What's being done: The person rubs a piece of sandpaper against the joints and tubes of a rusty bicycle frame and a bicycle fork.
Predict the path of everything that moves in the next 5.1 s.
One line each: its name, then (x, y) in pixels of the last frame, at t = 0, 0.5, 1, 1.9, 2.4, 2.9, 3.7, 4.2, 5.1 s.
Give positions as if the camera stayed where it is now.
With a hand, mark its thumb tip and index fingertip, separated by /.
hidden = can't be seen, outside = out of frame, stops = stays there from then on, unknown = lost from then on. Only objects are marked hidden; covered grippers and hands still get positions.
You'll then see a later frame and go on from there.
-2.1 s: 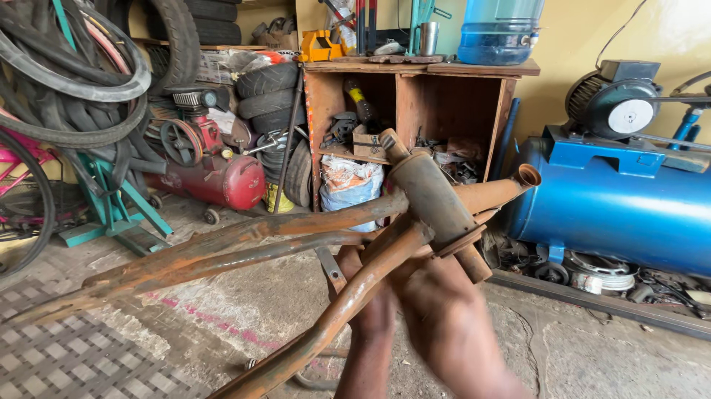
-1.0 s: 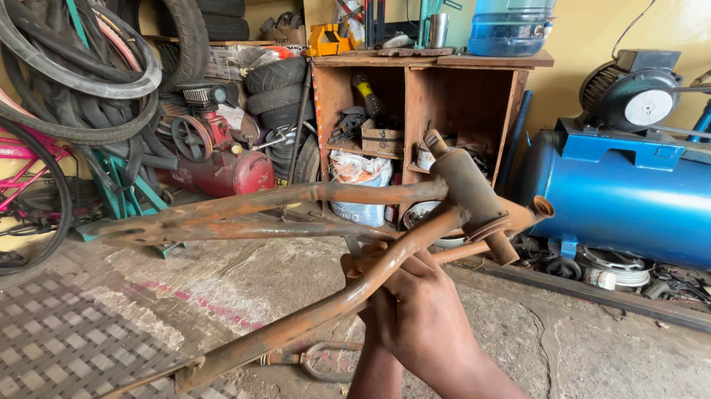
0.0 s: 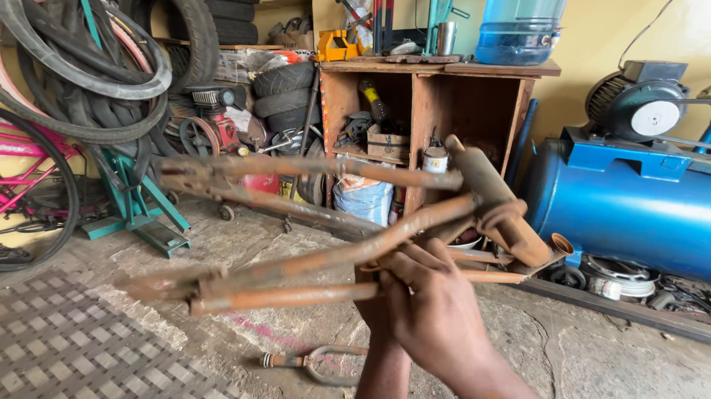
rusty bicycle frame: (428, 227) (421, 232) (421, 252) (420, 250) (419, 251) (413, 249) (416, 248) (412, 245) (404, 234)
piece of reddish-brown sandpaper: (372, 267) (382, 270) (450, 254) (467, 252) hidden hidden hidden (451, 243) (418, 265)
left hand: (361, 261)/(369, 262) (405, 257)/(398, 261) (420, 264)/(407, 261) (430, 267)/(414, 246) (430, 278)/(420, 251) (428, 260)/(405, 248) (427, 250)/(423, 232) (426, 247)/(421, 236) (400, 257)/(413, 261)
right hand: (393, 277)/(385, 272) (404, 277)/(394, 270) (453, 258)/(453, 260) (470, 261)/(463, 246) (458, 272)/(453, 263) (473, 261)/(466, 259) (462, 267)/(454, 249) (453, 264)/(443, 258) (420, 287)/(415, 272)

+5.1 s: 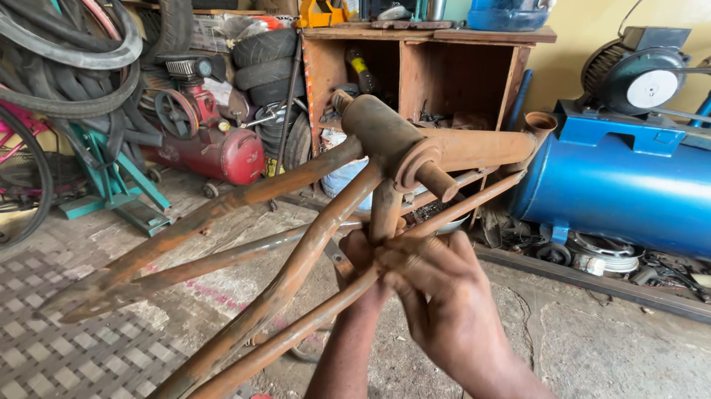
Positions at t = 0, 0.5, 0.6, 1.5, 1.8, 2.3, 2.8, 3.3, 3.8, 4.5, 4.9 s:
rusty bicycle frame: (384, 213) (375, 224) (375, 217) (380, 222) (384, 218) (378, 217) (377, 212) (370, 212) (373, 213) (362, 217) (369, 218)
piece of reddish-brown sandpaper: (394, 248) (374, 262) (374, 260) (370, 274) (383, 270) (418, 246) hidden hidden hidden (379, 266) hidden
left hand: (379, 238)/(394, 241) (353, 236)/(382, 241) (350, 237)/(381, 242) (394, 252)/(387, 254) (401, 260)/(373, 253) (404, 245)/(393, 243) (403, 245)/(387, 244) (394, 239)/(383, 246) (398, 232)/(396, 236) (391, 241)/(388, 245) (398, 245)/(384, 246)
right hand: (395, 272)/(389, 256) (383, 274)/(378, 262) (380, 270)/(377, 254) (385, 277)/(385, 275) (393, 271)/(390, 259) (431, 255)/(422, 240) (416, 258)/(405, 245) (437, 245)/(418, 234) (414, 258)/(399, 246) (413, 268)/(393, 257) (440, 238)/(431, 239)

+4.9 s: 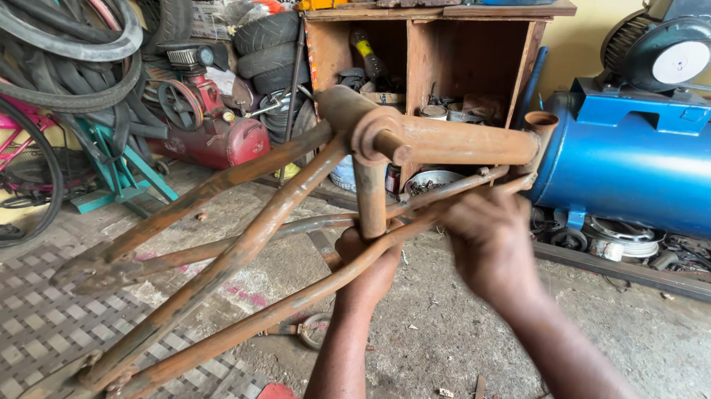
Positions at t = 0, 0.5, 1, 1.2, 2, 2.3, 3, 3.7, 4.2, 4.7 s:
rusty bicycle frame: (371, 202) (375, 205) (356, 202) (361, 194) (337, 199) (334, 196) (346, 195) (347, 200) (340, 197) (339, 196)
piece of reddish-brown sandpaper: hidden hidden hidden hidden (376, 230) (498, 175) (438, 203) (377, 232) (460, 215) (535, 199)
left hand: (400, 229)/(387, 231) (399, 233)/(390, 232) (391, 229)/(382, 228) (392, 226)/(383, 227) (392, 227)/(391, 225) (386, 236)/(383, 232) (394, 231)/(392, 226) (394, 235)/(395, 229) (389, 236)/(388, 226) (396, 230)/(394, 227)
right hand: (443, 221)/(433, 222) (425, 237)/(426, 236) (444, 223)/(437, 224) (480, 201)/(469, 201) (401, 236)/(390, 234) (507, 184)/(497, 187) (465, 213)/(451, 212) (416, 246)/(402, 248) (442, 224)/(429, 222) (555, 192)/(542, 176)

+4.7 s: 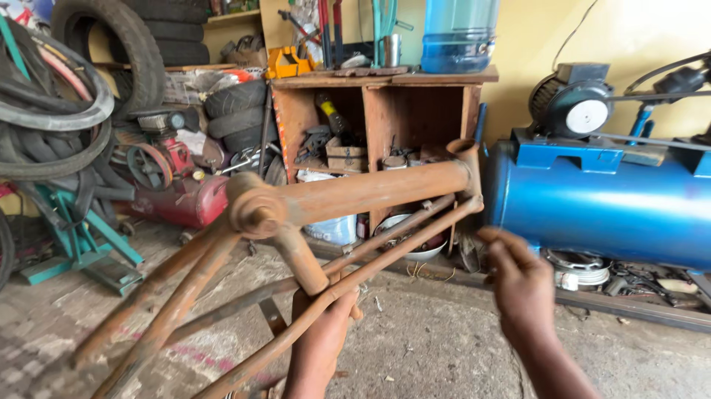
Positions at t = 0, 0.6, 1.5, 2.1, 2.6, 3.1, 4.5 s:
rusty bicycle frame: (300, 260) (297, 260) (320, 265) (322, 259) (308, 252) (316, 244) (306, 253)
piece of reddish-brown sandpaper: (474, 250) (445, 235) (447, 227) (456, 217) (436, 218) (383, 237) (374, 243)
left hand: (355, 289)/(353, 285) (370, 284)/(368, 272) (389, 285)/(388, 281) (393, 288)/(394, 285) (384, 283)/(384, 276) (382, 284)/(382, 278) (381, 289)/(381, 281)
right hand: (489, 244)/(478, 230) (455, 232)/(453, 212) (435, 214)/(454, 207) (449, 210)/(478, 205) (425, 244)/(434, 211) (411, 256)/(389, 223) (388, 264)/(385, 228)

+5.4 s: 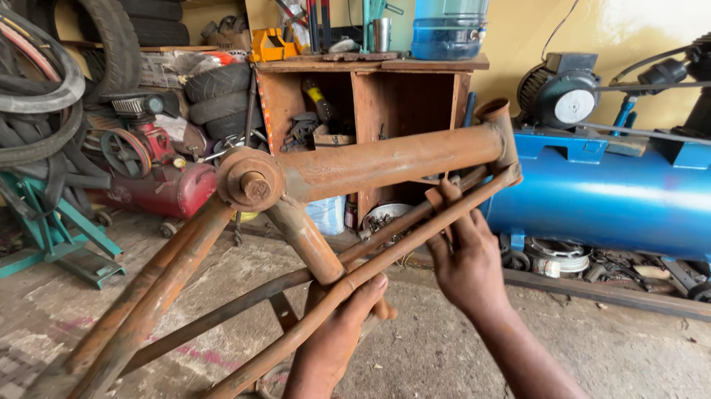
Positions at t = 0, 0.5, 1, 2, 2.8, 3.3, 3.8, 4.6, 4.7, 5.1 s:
rusty bicycle frame: (311, 244) (316, 234) (314, 233) (282, 234) (382, 265) (406, 310) (378, 374) (378, 358) (380, 359) (391, 376)
piece of reddish-brown sandpaper: (438, 202) (424, 208) (370, 241) (558, 172) (500, 196) (460, 216) (374, 300) (420, 254) (438, 252) (417, 286)
left hand: (382, 279)/(387, 281) (389, 276)/(389, 282) (394, 273)/(396, 271) (358, 275)/(356, 281) (389, 305)/(389, 319) (383, 310)/(374, 336) (359, 288)/(339, 289) (327, 292)/(329, 277) (323, 295)/(330, 278) (337, 287)/(349, 274)
right hand: (427, 229)/(436, 191) (421, 244)/(413, 207) (392, 269)/(372, 235) (562, 183)/(544, 158) (501, 190)/(468, 167) (450, 220)/(428, 202) (371, 312)/(356, 318) (416, 270)/(405, 259) (434, 267)/(423, 256) (426, 282)/(419, 283)

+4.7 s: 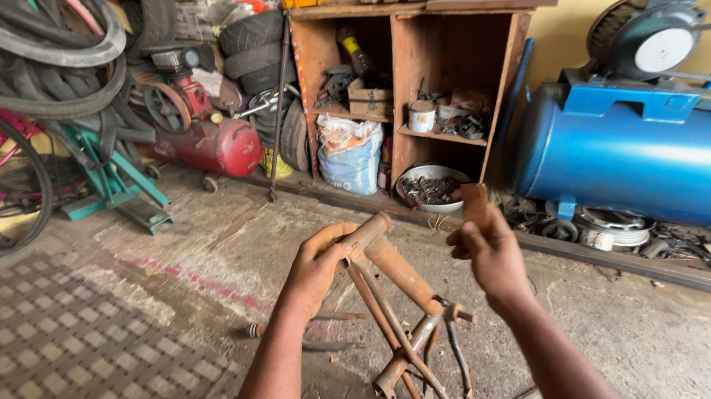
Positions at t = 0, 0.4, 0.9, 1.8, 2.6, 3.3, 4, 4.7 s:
rusty bicycle frame: (404, 313) (415, 330) (420, 325) (399, 342) (396, 344) (429, 335) (418, 338) (409, 338)
piece of reddish-brown sandpaper: (474, 206) (448, 242) (477, 222) (396, 274) (392, 276) hidden hidden hidden
left hand: (347, 246)/(355, 229) (362, 238)/(375, 226) (384, 238)/(378, 231) (380, 236)/(377, 234) (380, 240)/(379, 231) (398, 230)/(391, 258) (390, 235)/(394, 259) (381, 232)/(386, 243)
right hand: (468, 221)/(457, 210) (458, 237)/(451, 239) (471, 224)/(469, 214) (404, 288)/(393, 271) (402, 289)/(390, 269) (386, 307)/(396, 253) (388, 298)/(396, 261) (383, 298)/(380, 255)

